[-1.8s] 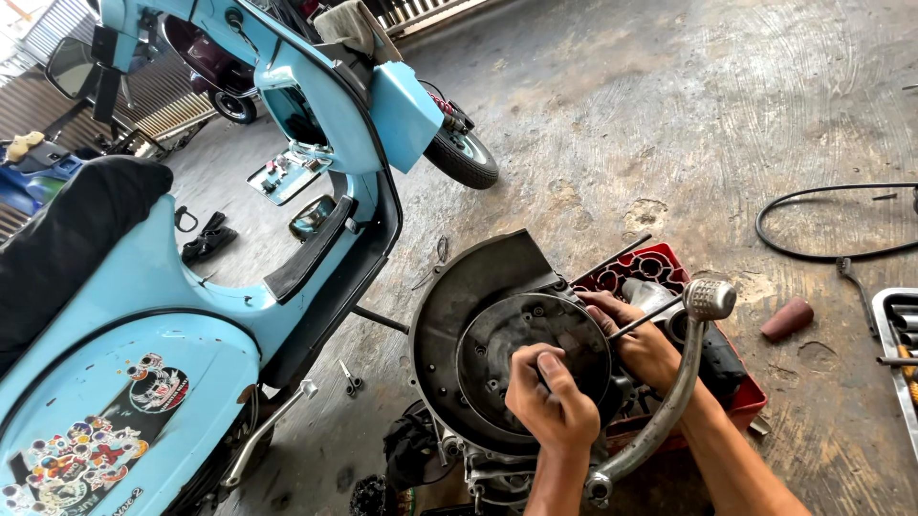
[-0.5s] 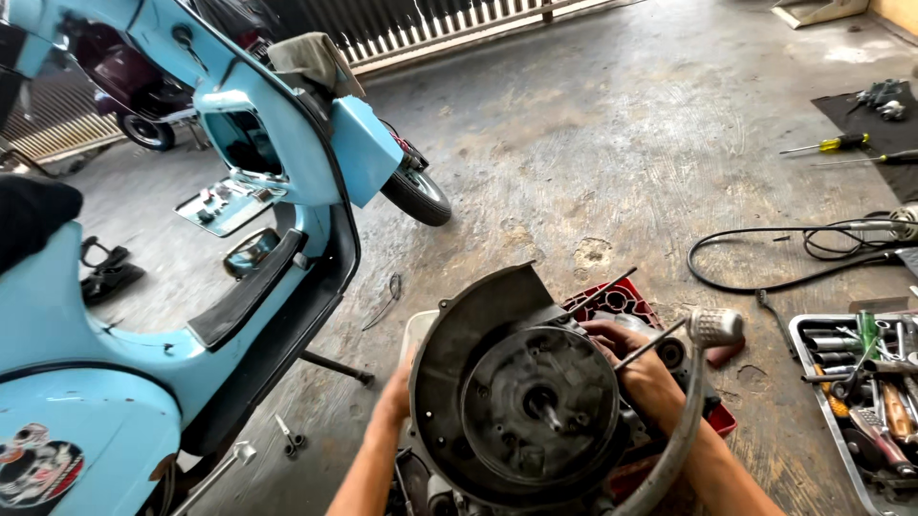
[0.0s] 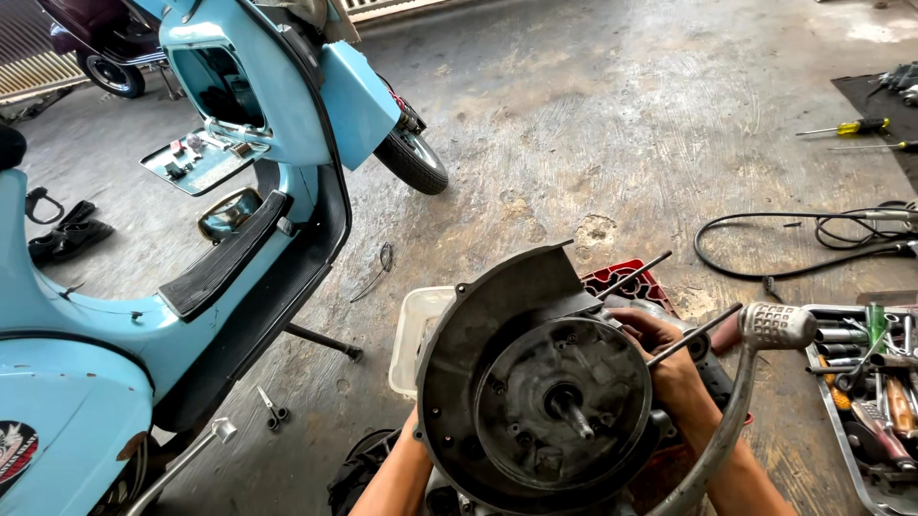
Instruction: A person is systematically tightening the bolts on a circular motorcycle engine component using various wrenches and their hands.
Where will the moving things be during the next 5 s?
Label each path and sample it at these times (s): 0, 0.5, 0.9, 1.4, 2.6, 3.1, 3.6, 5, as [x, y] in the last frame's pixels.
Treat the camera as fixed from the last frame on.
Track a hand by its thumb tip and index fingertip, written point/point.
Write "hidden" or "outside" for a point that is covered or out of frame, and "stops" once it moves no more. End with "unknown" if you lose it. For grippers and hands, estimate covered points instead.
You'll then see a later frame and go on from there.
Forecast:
scooter engine case with round housing and kick-start lever: [552, 390] [546, 407] [542, 399] [567, 414] stops
left hand: [400, 319]/[419, 313] [215, 483]/[269, 430] [632, 461]/[633, 418] [617, 437]/[638, 450] [573, 464]/[630, 449] [646, 473]/[629, 434] [631, 422]/[630, 427] [654, 427]/[640, 483]
right hand: [624, 328]/[606, 311] [608, 350]/[586, 339] [606, 354]/[584, 338] [612, 353]/[594, 344] [619, 354]/[603, 361] [607, 351]/[592, 331] [609, 354]/[596, 343] [614, 363]/[594, 362]

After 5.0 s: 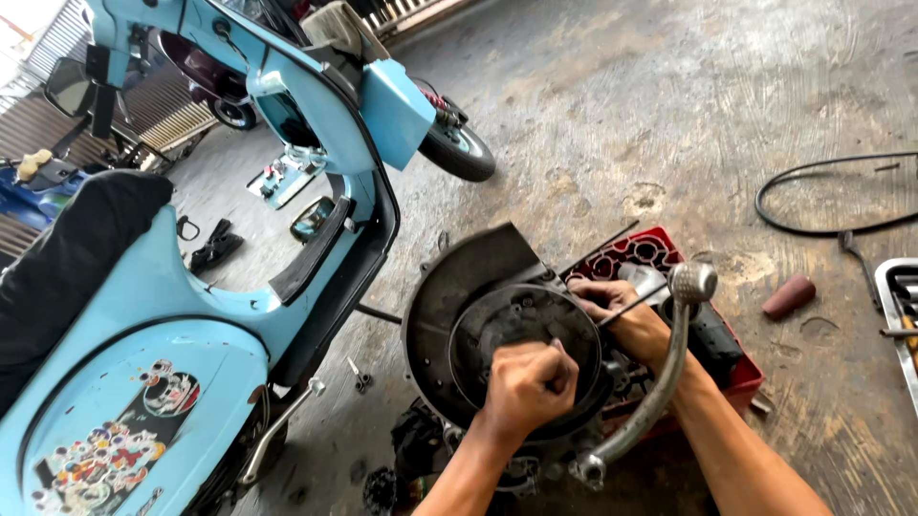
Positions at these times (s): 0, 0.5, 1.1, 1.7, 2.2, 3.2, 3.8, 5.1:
scooter engine case with round housing and kick-start lever: [516, 344] [518, 343] [521, 349] [499, 361] [488, 356] [504, 378] [510, 370] [498, 355]
left hand: [567, 346]/[549, 388] [531, 381]/[562, 347] [532, 366]/[545, 355] [462, 341]/[404, 274] [423, 315]/[406, 285] [432, 336]/[418, 304] [423, 312]/[431, 298] [416, 299]/[429, 291]
right hand: [569, 304]/[558, 306] [569, 301]/[561, 303] [679, 291]/[685, 285] [513, 377]/[505, 398] [507, 357]/[520, 380] [527, 377]/[530, 417] [493, 401]/[531, 417] [476, 371]/[517, 398]

